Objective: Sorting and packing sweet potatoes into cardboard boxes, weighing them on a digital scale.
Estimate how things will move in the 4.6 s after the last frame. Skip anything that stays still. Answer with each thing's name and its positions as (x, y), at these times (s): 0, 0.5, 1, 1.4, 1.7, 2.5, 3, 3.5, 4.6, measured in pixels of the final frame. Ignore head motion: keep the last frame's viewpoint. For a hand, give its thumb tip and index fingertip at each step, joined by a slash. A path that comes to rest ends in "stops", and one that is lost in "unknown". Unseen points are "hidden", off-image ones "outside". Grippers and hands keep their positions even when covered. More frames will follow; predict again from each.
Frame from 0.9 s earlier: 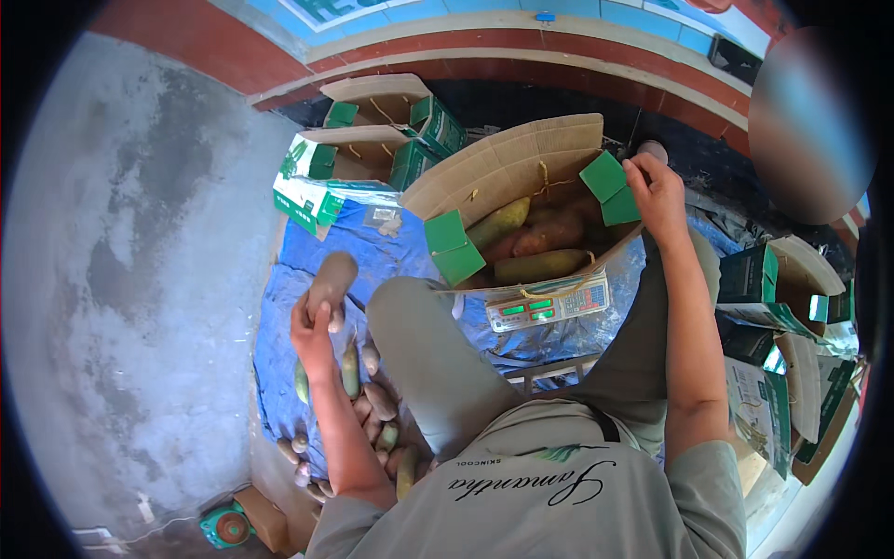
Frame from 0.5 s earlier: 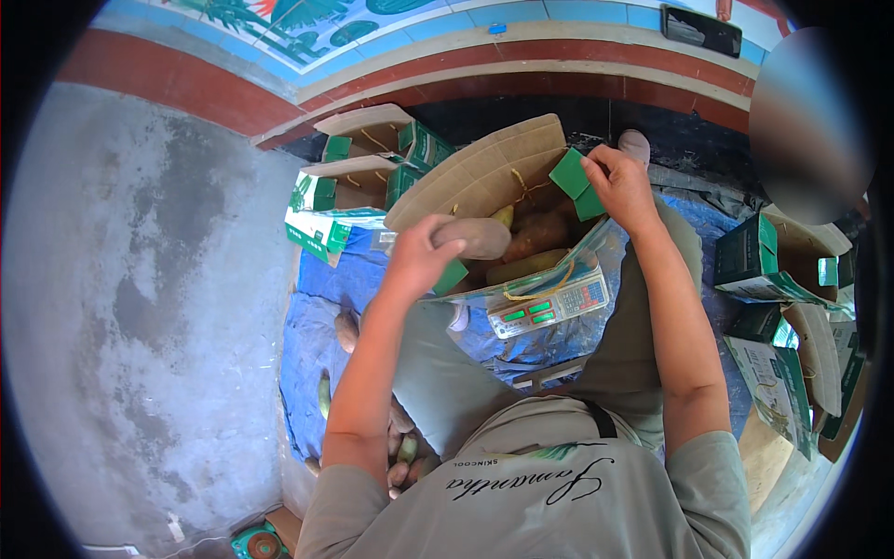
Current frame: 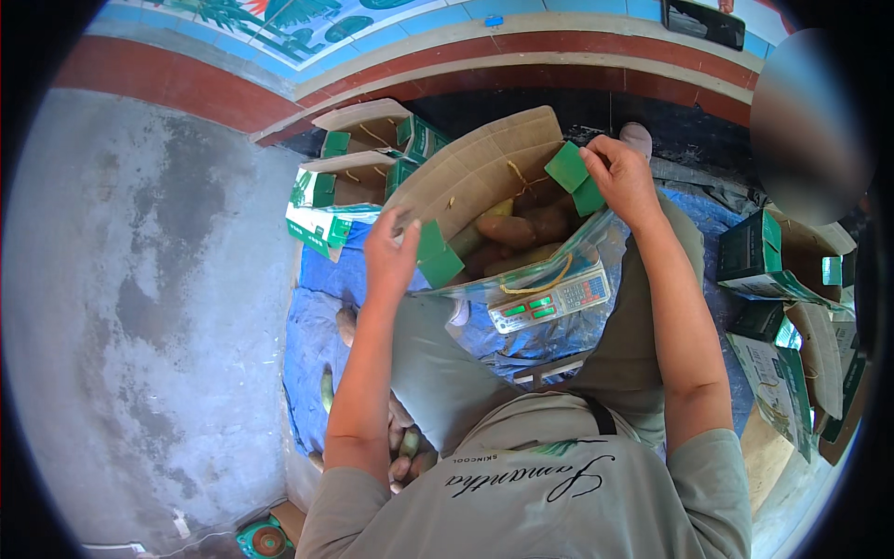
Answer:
open green cardboard box with yellow handles: (500, 217) (493, 222) (489, 221) (488, 221) (477, 222) (451, 229) (458, 236) (480, 238) (488, 207)
plump reddish-brown sweet potato: (506, 231) (506, 231) (506, 231) (506, 231) (506, 231) (507, 251) (497, 241) stops
left hand: (421, 226)/(415, 209) (390, 229)/(389, 220) (387, 229)/(387, 223) (400, 227)/(397, 222) (429, 232)/(425, 224) (412, 238)/(408, 230) (416, 224)/(414, 217) (422, 211)/(422, 206) (486, 280)/(479, 271)
right hand: (588, 152)/(596, 159) (586, 154)/(593, 160) (588, 155)/(594, 160) (580, 153)/(587, 155) (506, 199)/(510, 191) (523, 260)/(514, 244) (549, 214)/(552, 201) (582, 157)/(583, 145) (521, 134)/(507, 112)

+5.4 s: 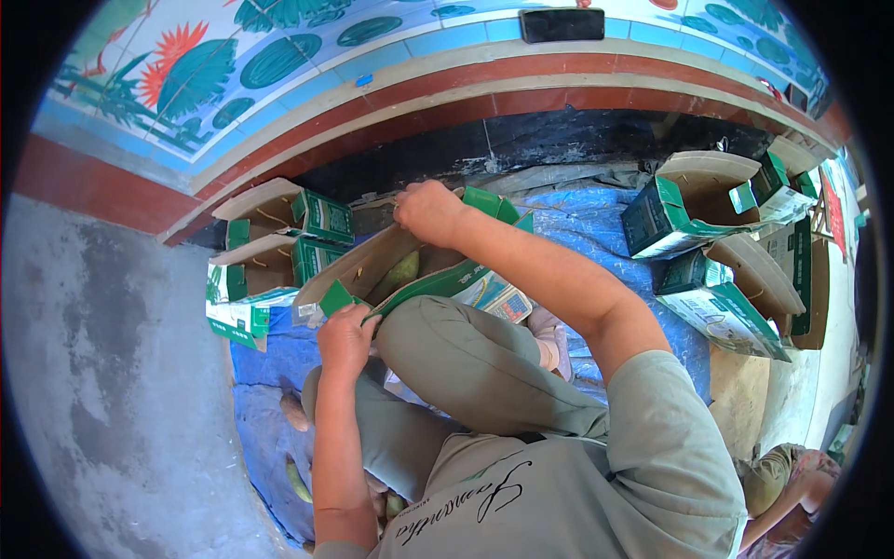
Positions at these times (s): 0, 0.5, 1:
open green cardboard box with yellow handles: (412, 259) (535, 238) (696, 346)
plump reddish-brown sweet potato: (457, 267) (494, 246) hidden
left hand: (380, 320)/(370, 320) (478, 286)/(472, 282) (647, 368)/(644, 366)
right hand: (416, 220)/(415, 219) (591, 195)/(600, 195) (744, 324)/(751, 327)

